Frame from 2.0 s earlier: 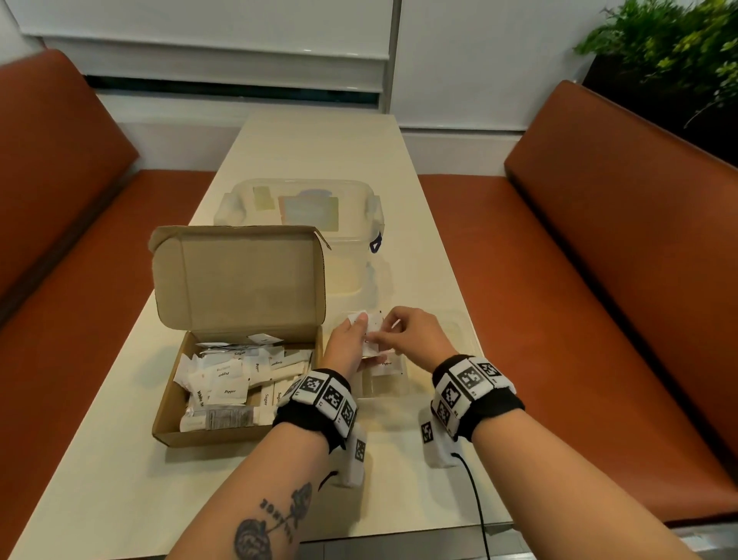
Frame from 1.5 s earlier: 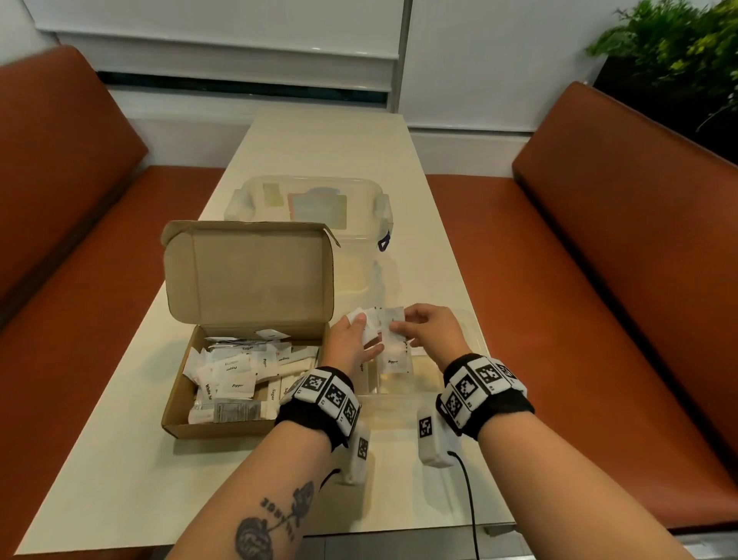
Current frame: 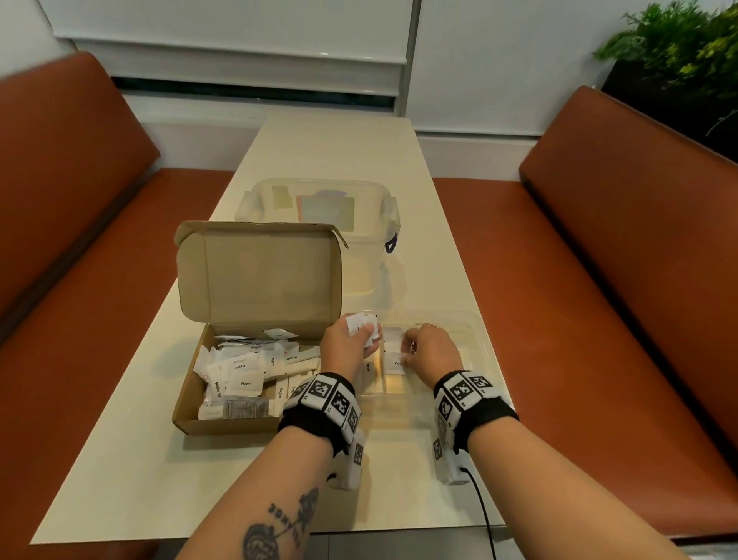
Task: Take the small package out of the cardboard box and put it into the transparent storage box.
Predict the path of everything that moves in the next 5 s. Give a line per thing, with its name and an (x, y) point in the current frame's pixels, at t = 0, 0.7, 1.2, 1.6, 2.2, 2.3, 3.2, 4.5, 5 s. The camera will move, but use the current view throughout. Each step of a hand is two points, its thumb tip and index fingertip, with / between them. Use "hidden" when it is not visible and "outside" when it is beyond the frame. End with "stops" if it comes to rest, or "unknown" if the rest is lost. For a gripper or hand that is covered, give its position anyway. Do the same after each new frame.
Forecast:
bunch of white sachets: (362, 327) (374, 328) (378, 330) (374, 331) (381, 338) (375, 337) (362, 331) (402, 359) (401, 349)
white pepper sachet: hidden hidden hidden (390, 318) (405, 337) (403, 340) (395, 350) hidden hidden
left hand: (366, 324)/(365, 312) (369, 317)/(381, 315) (369, 300)/(390, 320) (372, 304)/(377, 313) (390, 340)/(392, 332) (383, 337)/(387, 329) (364, 330)/(368, 320) (393, 354)/(395, 353) (396, 352)/(389, 350)
right hand: (406, 353)/(405, 350) (392, 324)/(395, 329) (377, 343)/(387, 320) (389, 328)/(394, 329) (408, 322)/(403, 318) (408, 328)/(406, 327) (405, 359)/(408, 350) (410, 359)/(409, 358) (409, 360)/(410, 351)

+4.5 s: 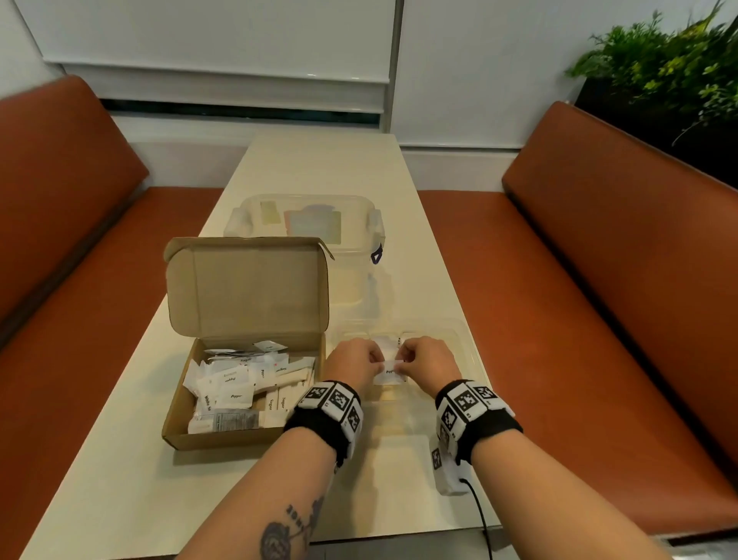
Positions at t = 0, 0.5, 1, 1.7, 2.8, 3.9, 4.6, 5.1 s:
bunch of white stick packets: hidden hidden hidden hidden (298, 343) (281, 341) (326, 318) (325, 328)
white stick packet: hidden hidden hidden hidden hidden (310, 317) (355, 335) (361, 341)
left hand: (381, 362)/(383, 361) (384, 360)/(378, 359) (375, 363)/(376, 357) (308, 387)/(277, 352) (303, 362)/(291, 367) (278, 325)/(283, 327) (349, 312)/(350, 321) (353, 331)/(351, 338)
right hand: (397, 367)/(397, 365) (397, 367)/(398, 358) (399, 366)/(400, 361) (326, 375)/(319, 374) (319, 382)/(315, 382) (327, 340)/(328, 338) (367, 351)/(369, 348) (370, 349)/(373, 347)

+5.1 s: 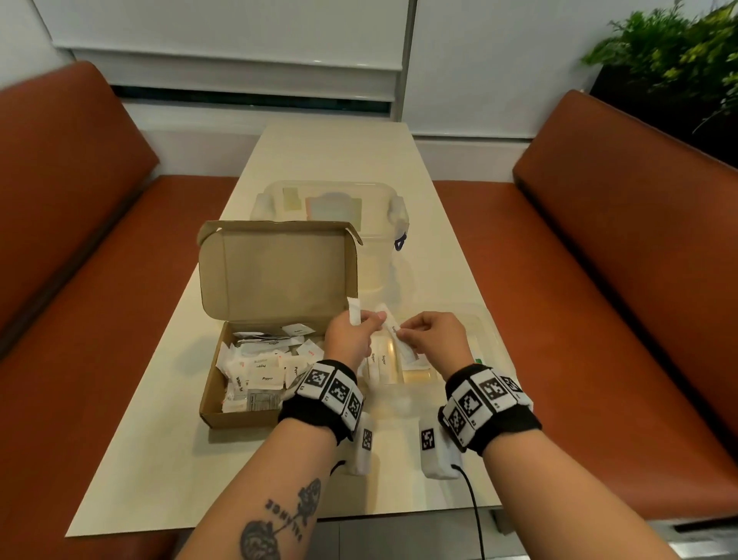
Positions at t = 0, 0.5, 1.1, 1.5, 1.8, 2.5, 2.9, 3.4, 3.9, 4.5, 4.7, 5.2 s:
bunch of white stick packets: (354, 312) (351, 319) (352, 319) (350, 319) (351, 320) (352, 311) (361, 318) (370, 314) (368, 314) (350, 323) stops
white stick packet: (391, 324) (379, 361) (384, 360) (383, 360) (385, 359) (385, 359) hidden hidden hidden hidden hidden hidden
white stick packet: hidden hidden hidden hidden hidden hidden hidden (392, 322) (392, 343) (375, 360) stops
left hand: (382, 316)/(380, 322) (360, 342)/(365, 335) (361, 343)/(366, 334) (360, 341)/(363, 334) (360, 343)/(364, 335) (361, 320)/(374, 326) (367, 309)/(378, 310) (374, 310)/(387, 320) (384, 313)/(389, 316) (364, 326)/(372, 322) stops
right hand: (398, 333)/(401, 331) (396, 340)/(391, 338) (397, 341)/(391, 334) (396, 342)/(391, 331) (395, 335)/(393, 335) (392, 318)/(385, 322) (368, 343)/(384, 333) (392, 323)/(395, 327) (392, 334)/(397, 326) (388, 347)/(381, 342) (383, 347)/(381, 343) (371, 364)/(373, 346)

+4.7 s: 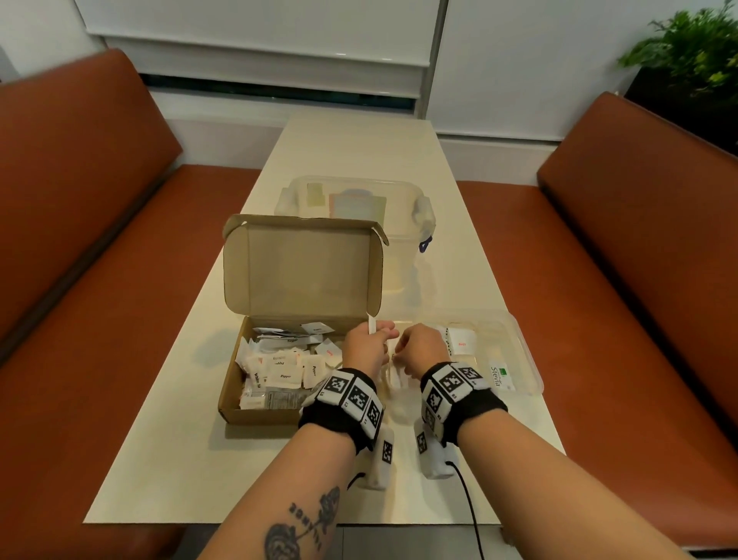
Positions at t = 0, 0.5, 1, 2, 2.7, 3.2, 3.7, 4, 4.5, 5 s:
bunch of white stick packets: (372, 326) (371, 323) (400, 339) (397, 358) (402, 354) (402, 354) (402, 354) hidden hidden hidden
bunch of white sachets with red print: hidden hidden hidden hidden hidden hidden hidden (310, 322) (314, 296) (306, 307)
left hand: (384, 329)/(394, 323) (383, 324)/(393, 325) (392, 299)/(409, 304) (379, 343)/(380, 332) (306, 328)/(302, 332) (294, 362)/(296, 343) (296, 357)/(292, 343) (318, 329)/(291, 306) (323, 287)/(321, 291) (311, 297)/(310, 298)
right hand: (403, 351)/(401, 347) (390, 368)/(392, 349) (397, 336)/(401, 334) (403, 364)/(407, 347) (334, 383)/(341, 383) (340, 392)/(344, 383) (339, 393)/(342, 383) (338, 359)/(342, 358) (325, 318)/(327, 318) (348, 306)/(342, 305)

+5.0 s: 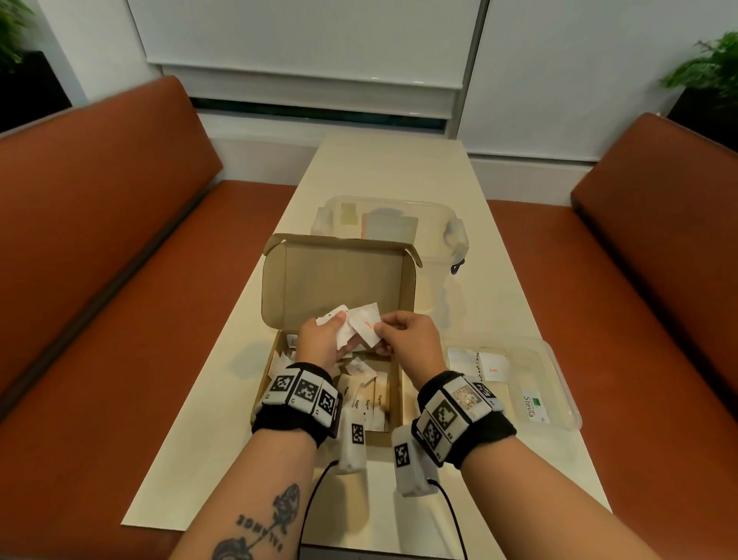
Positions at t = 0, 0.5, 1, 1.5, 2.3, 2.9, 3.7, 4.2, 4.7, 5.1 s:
bunch of white sachets with red print: (338, 324) (367, 331) (432, 350) (474, 360) (450, 358) (451, 359) (451, 361) (453, 364) (458, 373) (461, 372)
white sachet with red print: (366, 322) (383, 338) (471, 355) (495, 351) (492, 367) (491, 368) (490, 367) (488, 367) (494, 372) (500, 377)
left hand: (343, 315)/(342, 316) (372, 319)/(370, 319) (432, 342)/(431, 339) (488, 355)/(484, 346) (450, 351)/(446, 343) (450, 351)/(447, 344) (450, 353)/(447, 348) (451, 355)/(446, 349) (452, 356)/(456, 350) (469, 355)/(466, 351)
right hand: (379, 326)/(374, 324) (391, 342)/(389, 341) (478, 351)/(484, 347) (492, 343)/(496, 335) (505, 360)/(501, 358) (507, 359)/(499, 357) (507, 363)/(497, 364) (499, 368)/(498, 365) (468, 358)/(468, 355) (481, 355)/(488, 359)

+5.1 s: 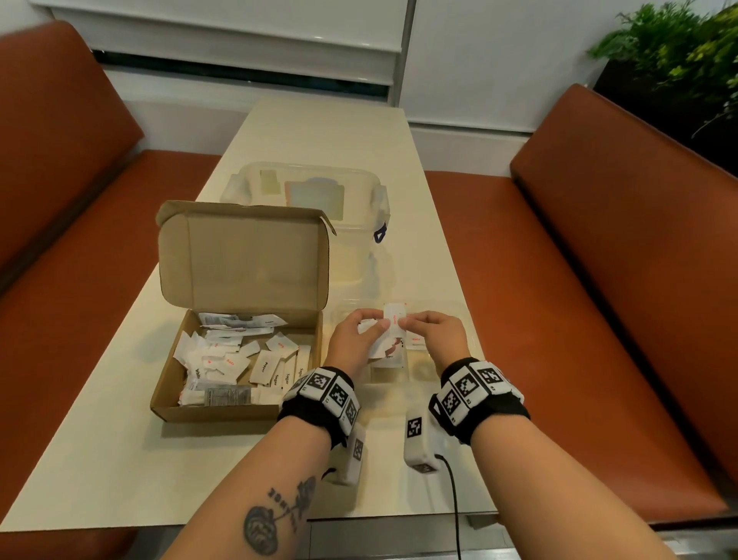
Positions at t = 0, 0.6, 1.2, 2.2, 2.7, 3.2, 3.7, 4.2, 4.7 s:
white sachet with red print: (394, 316) (397, 329) (415, 334) (412, 334) (414, 336) (416, 342) stops
white sachet with red print: hidden hidden hidden hidden hidden hidden (392, 332) (408, 319) (405, 325)
left hand: (388, 322)/(385, 318) (388, 333)/(388, 322) (379, 325)/(383, 316) (377, 326)/(382, 316) (376, 324)/(381, 317) (371, 320)/(383, 314) (381, 319)/(382, 310) (382, 326)/(387, 324) (387, 324)/(387, 318)
right hand: (399, 321)/(404, 324) (400, 326)/(399, 320) (421, 334)/(421, 336) (432, 331)/(427, 327) (424, 332)/(425, 331) (413, 315)/(413, 315) (396, 325)/(398, 325) (423, 321)/(424, 311) (414, 321)/(415, 320)

